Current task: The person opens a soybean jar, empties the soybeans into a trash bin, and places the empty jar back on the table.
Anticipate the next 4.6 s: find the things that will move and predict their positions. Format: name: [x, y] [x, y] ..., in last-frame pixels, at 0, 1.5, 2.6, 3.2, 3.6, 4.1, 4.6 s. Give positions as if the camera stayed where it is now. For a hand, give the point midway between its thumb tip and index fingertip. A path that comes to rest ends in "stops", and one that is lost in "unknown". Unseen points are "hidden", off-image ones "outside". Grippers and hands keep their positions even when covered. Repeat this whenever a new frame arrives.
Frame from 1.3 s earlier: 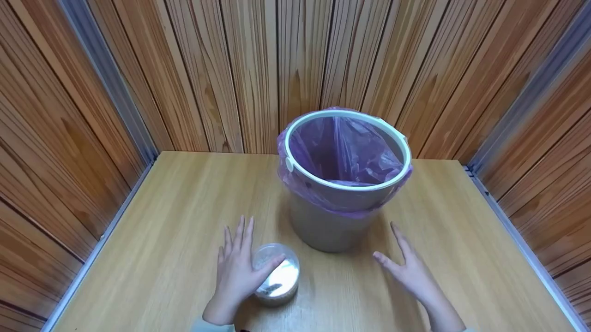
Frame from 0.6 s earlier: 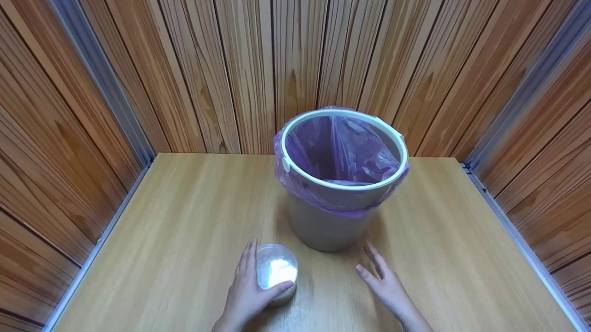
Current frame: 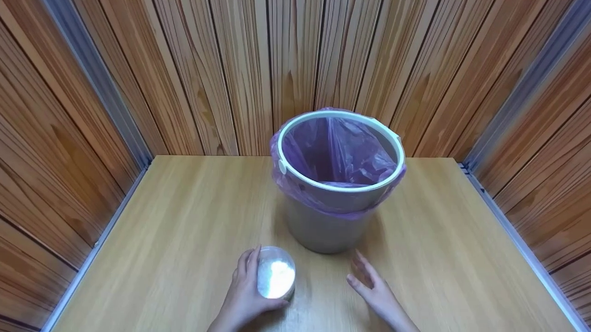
clear round plastic jar: [274, 279] [298, 276] [321, 273] [328, 269] [325, 277] [328, 273] [329, 273]
translucent round plastic lid: [272, 272] [298, 268] [322, 267] [328, 263] [325, 274] [329, 268] [329, 267]
pale yellow soybeans: hidden [297, 273] [325, 275] [328, 267] [326, 276] [329, 274] [331, 273]
left hand: [278, 272] [300, 269] [323, 268] [324, 265] [321, 273] [324, 270] [325, 268]
right hand: [358, 264] [330, 273] [334, 275] [341, 271] [338, 278] stops

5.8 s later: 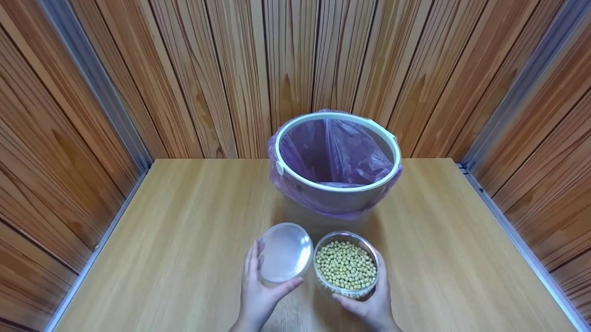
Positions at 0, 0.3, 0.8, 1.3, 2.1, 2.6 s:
clear round plastic jar: [345, 266] [350, 265] [364, 259] [381, 250] [410, 216] [419, 187]
translucent round plastic lid: [284, 253] [279, 256] [280, 271] stops
pale yellow soybeans: [345, 267] [350, 265] [364, 259] [381, 250] [409, 217] [416, 191]
left hand: [282, 259] [278, 260] [280, 272] [280, 279] [281, 226] [286, 181]
right hand: [357, 270] [363, 270] [378, 265] [393, 253] [420, 220] [429, 191]

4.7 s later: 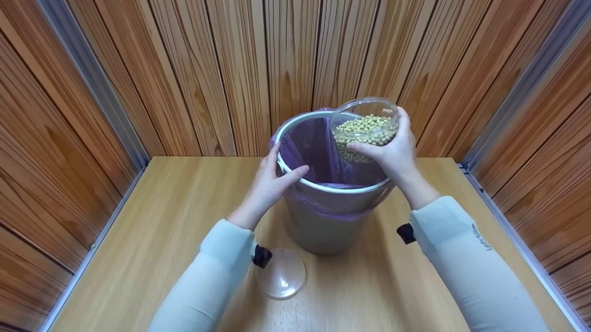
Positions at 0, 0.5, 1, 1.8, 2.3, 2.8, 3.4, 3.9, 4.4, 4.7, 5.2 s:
clear round plastic jar: [366, 131] [361, 134] [355, 142] [351, 145] stops
pale yellow soybeans: [365, 136] [359, 140] [352, 145] [344, 150] stops
right hand: [376, 125] [372, 128] [359, 138] [354, 146] stops

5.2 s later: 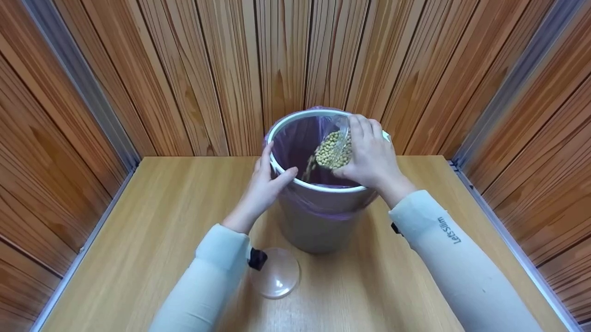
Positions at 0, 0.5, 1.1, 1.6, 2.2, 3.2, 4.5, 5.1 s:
clear round plastic jar: [343, 145] [343, 145] [342, 143] [343, 142] [341, 141] [339, 140] [331, 140] [328, 141]
pale yellow soybeans: [333, 151] [333, 151] [331, 152] [331, 151] [330, 151] [327, 153] [320, 161] [314, 168]
right hand: [343, 146] [344, 146] [343, 145] [343, 144] [342, 143] [341, 144] [330, 144] [325, 142]

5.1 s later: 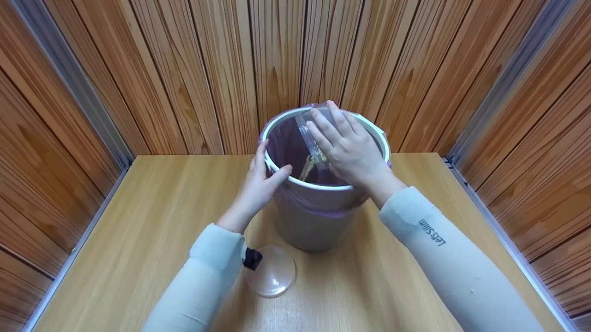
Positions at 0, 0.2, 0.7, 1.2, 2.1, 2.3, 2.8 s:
clear round plastic jar: [323, 137] [324, 137] [318, 146] [317, 146] [325, 134] [332, 129] [329, 136]
right hand: [320, 138] [319, 138] [315, 152] [313, 148] [322, 137] [332, 134] [324, 141]

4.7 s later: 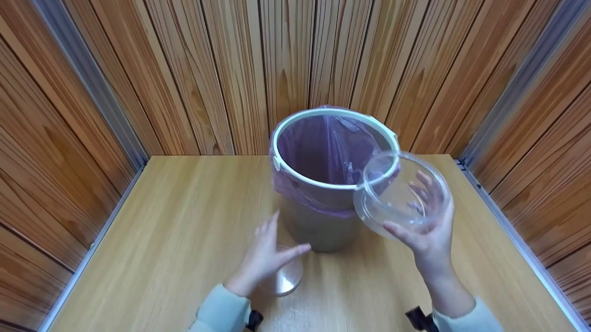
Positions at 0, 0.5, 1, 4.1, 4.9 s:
clear round plastic jar: [402, 196] [401, 234] [385, 254] [334, 289] [334, 295]
translucent round plastic lid: [279, 271] [279, 271] [280, 271] [323, 282] [324, 292]
left hand: [296, 228] [298, 259] [295, 270] [347, 281] [349, 306]
right hand: [413, 200] [412, 239] [397, 258] [338, 291] [338, 293]

